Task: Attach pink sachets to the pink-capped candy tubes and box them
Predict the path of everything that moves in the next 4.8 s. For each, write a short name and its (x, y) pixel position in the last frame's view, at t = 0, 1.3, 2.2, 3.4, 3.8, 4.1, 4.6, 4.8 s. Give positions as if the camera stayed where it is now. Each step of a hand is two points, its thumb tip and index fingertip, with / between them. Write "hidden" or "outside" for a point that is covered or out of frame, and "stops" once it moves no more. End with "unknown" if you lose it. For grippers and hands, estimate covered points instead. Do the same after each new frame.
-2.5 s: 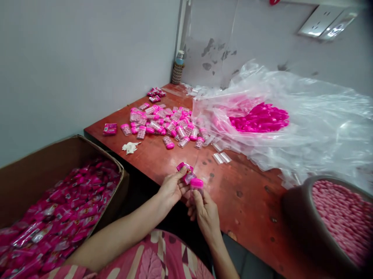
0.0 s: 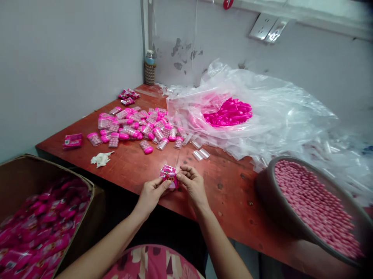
pink-capped candy tube: (178, 143) (177, 141) (159, 185) (167, 186) (167, 185) (167, 185) (162, 189) (132, 189)
pink sachet: (169, 175) (155, 179) (151, 171) (165, 170) (164, 171) (160, 171) (158, 180) (121, 183)
left hand: (171, 183)/(172, 177) (151, 177)/(152, 181) (152, 172)/(153, 174) (167, 181)/(170, 186) (168, 181)/(169, 189) (168, 180)/(169, 185) (166, 189)/(168, 198) (129, 190)/(135, 192)
right hand: (179, 175)/(182, 169) (176, 141)/(182, 143) (160, 191)/(159, 195) (166, 191)/(165, 196) (168, 188)/(165, 194) (171, 191)/(169, 190) (165, 192)/(169, 190) (164, 193)/(166, 188)

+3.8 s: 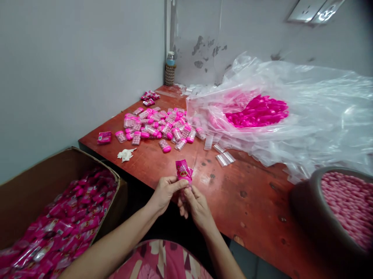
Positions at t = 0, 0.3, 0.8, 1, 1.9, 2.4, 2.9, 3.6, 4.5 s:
pink-capped candy tube: (186, 184) (186, 184) (181, 189) (154, 185) hidden hidden hidden hidden hidden
pink sachet: (183, 170) (179, 170) (177, 178) (144, 178) hidden hidden hidden hidden hidden
pink-capped candy tube: (200, 133) (200, 133) (200, 133) (200, 133) (200, 133) (200, 133) (199, 131) (198, 164) (188, 184)
pink sachet: hidden hidden hidden (182, 176) (186, 176) (186, 173) (173, 166) (172, 164) (178, 169)
left hand: (187, 181)/(188, 189) (187, 180)/(188, 185) (185, 189)/(187, 198) (151, 186)/(155, 188) (183, 178)/(189, 174) (186, 175)/(191, 180) (174, 168)/(175, 172) (171, 163)/(172, 165) (179, 169)/(180, 173)
right hand: (187, 188)/(183, 194) (189, 191)/(187, 190) (183, 192)/(187, 190) (183, 192)/(185, 188) (193, 177)/(196, 173) (190, 173)/(192, 167) (199, 132)/(201, 135) (201, 168)/(200, 169) (187, 191)/(185, 194)

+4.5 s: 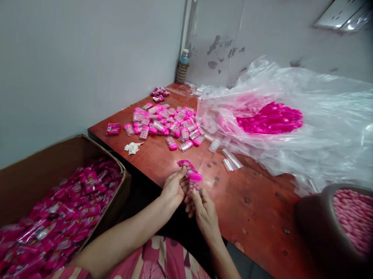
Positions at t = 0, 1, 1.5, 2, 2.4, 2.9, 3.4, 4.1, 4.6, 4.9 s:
pink-capped candy tube: (195, 183) (201, 186) (198, 189) (118, 167) hidden hidden hidden hidden hidden hidden
pink sachet: (186, 167) (198, 168) (194, 171) (109, 169) hidden hidden hidden hidden hidden hidden
pink-capped candy tube: (186, 146) (186, 146) (186, 146) (186, 146) (186, 146) (186, 146) (186, 145) (191, 177) (193, 181) (193, 179)
pink sachet: hidden hidden hidden (189, 176) (190, 175) (195, 171) (178, 172) (171, 161) (186, 163) (189, 163)
left hand: (186, 167)/(186, 171) (202, 179)/(200, 186) (199, 183)/(199, 187) (149, 175)/(155, 168) (189, 177)/(193, 172) (189, 178)/(190, 167) (178, 171)/(178, 176) (171, 159)/(172, 161) (188, 165)/(187, 170) (193, 168)/(192, 172)
right hand: (194, 190)/(190, 193) (198, 192)/(193, 196) (202, 194)/(199, 190) (201, 185)/(200, 187) (205, 187)/(202, 192) (199, 172)/(203, 167) (185, 145)/(193, 147) (191, 173)/(188, 176) (195, 180)/(192, 183) (194, 180)/(191, 183)

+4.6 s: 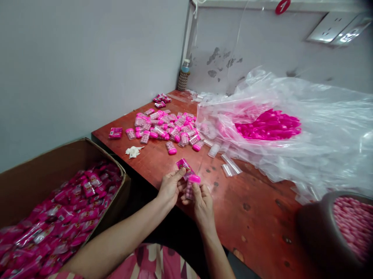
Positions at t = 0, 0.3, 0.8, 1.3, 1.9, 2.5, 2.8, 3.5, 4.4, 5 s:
pink-capped candy tube: (198, 145) (198, 145) (198, 145) (198, 145) (198, 145) (198, 145) (198, 145) (198, 146) (187, 188) (187, 187)
pink sachet: hidden hidden hidden hidden (186, 180) (189, 180) (193, 177) (174, 175) (181, 170) (187, 171)
left hand: (187, 169)/(186, 174) (192, 172)/(191, 176) (196, 177)/(193, 181) (194, 179)/(194, 183) (163, 174)/(165, 165) (187, 180)/(191, 176) (188, 180)/(191, 174) (174, 172)/(175, 177) (180, 168)/(181, 172) (191, 178)/(190, 184)
right hand: (194, 184)/(190, 187) (193, 184)/(190, 187) (193, 184)/(190, 188) (195, 191)/(194, 185) (203, 184)/(200, 189) (199, 183)/(201, 179) (197, 178)/(199, 171) (200, 146)/(195, 144) (187, 190)/(183, 194) (187, 189)/(184, 194)

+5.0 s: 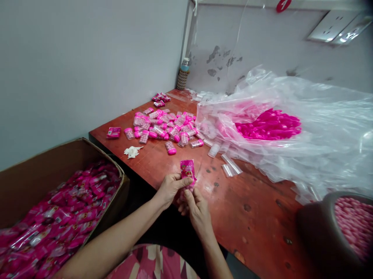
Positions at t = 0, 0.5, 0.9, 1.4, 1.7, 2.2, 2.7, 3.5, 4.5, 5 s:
pink-capped candy tube: (187, 188) (187, 189) (180, 188) (183, 191) (134, 173) hidden hidden hidden hidden hidden
pink sachet: (187, 171) (181, 172) (175, 173) (182, 179) (125, 166) hidden hidden hidden hidden hidden
pink-capped candy tube: (197, 143) (197, 143) (197, 143) (197, 143) (197, 143) (197, 143) (197, 143) (194, 140) (205, 181) (186, 183)
pink sachet: hidden hidden hidden hidden (183, 181) (187, 180) (190, 175) (167, 171) (173, 170) (178, 169)
left hand: (192, 179)/(190, 185) (188, 179)/(188, 188) (177, 178)/(181, 186) (185, 187)/(186, 193) (128, 177)/(145, 175) (187, 183)/(190, 177) (184, 181)/(186, 169) (171, 172)/(171, 177) (172, 167)/(172, 168) (180, 169)/(181, 174)
right hand: (187, 191)/(184, 196) (191, 195)/(190, 192) (184, 195)/(185, 195) (185, 196)/(188, 195) (187, 191)/(189, 189) (203, 190)/(202, 192) (194, 177)/(199, 170) (192, 141)/(200, 142) (202, 184)/(203, 190) (185, 188)/(184, 193)

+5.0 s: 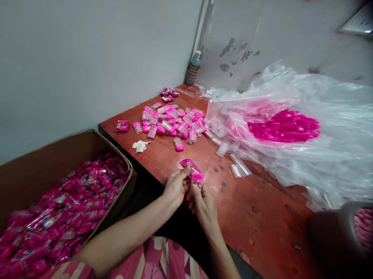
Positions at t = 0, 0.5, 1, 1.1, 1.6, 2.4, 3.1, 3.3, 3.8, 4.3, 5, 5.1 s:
pink-capped candy tube: (196, 181) (199, 183) (199, 186) (197, 186) (145, 165) hidden hidden hidden hidden hidden hidden hidden
pink sachet: (189, 167) (196, 168) (196, 170) (191, 168) (132, 160) hidden hidden hidden hidden hidden hidden hidden
pink-capped candy tube: (178, 144) (178, 144) (178, 144) (178, 144) (178, 144) (178, 144) (178, 144) (178, 144) (178, 144) (178, 144) (196, 159) (199, 170)
pink sachet: hidden hidden hidden hidden (192, 180) (192, 180) (192, 180) (194, 179) (199, 179) (180, 178) (170, 166) (172, 166)
left hand: (190, 167)/(191, 171) (202, 175)/(201, 180) (202, 180)/(201, 185) (200, 179)/(199, 184) (155, 172)/(161, 166) (194, 179)/(196, 177) (151, 149)/(148, 141) (191, 181)/(191, 168) (193, 180)/(199, 174) (180, 174)/(179, 180) (167, 161)/(167, 166) (168, 160)/(168, 166)
right hand: (195, 185)/(192, 190) (196, 187)/(194, 191) (199, 191)/(196, 189) (201, 193)/(199, 187) (208, 185)/(207, 184) (210, 185)/(208, 186) (203, 186)/(200, 187) (207, 185)/(204, 186) (204, 178)/(207, 172) (187, 155)/(183, 151) (191, 161)/(189, 157) (193, 176)/(190, 176)

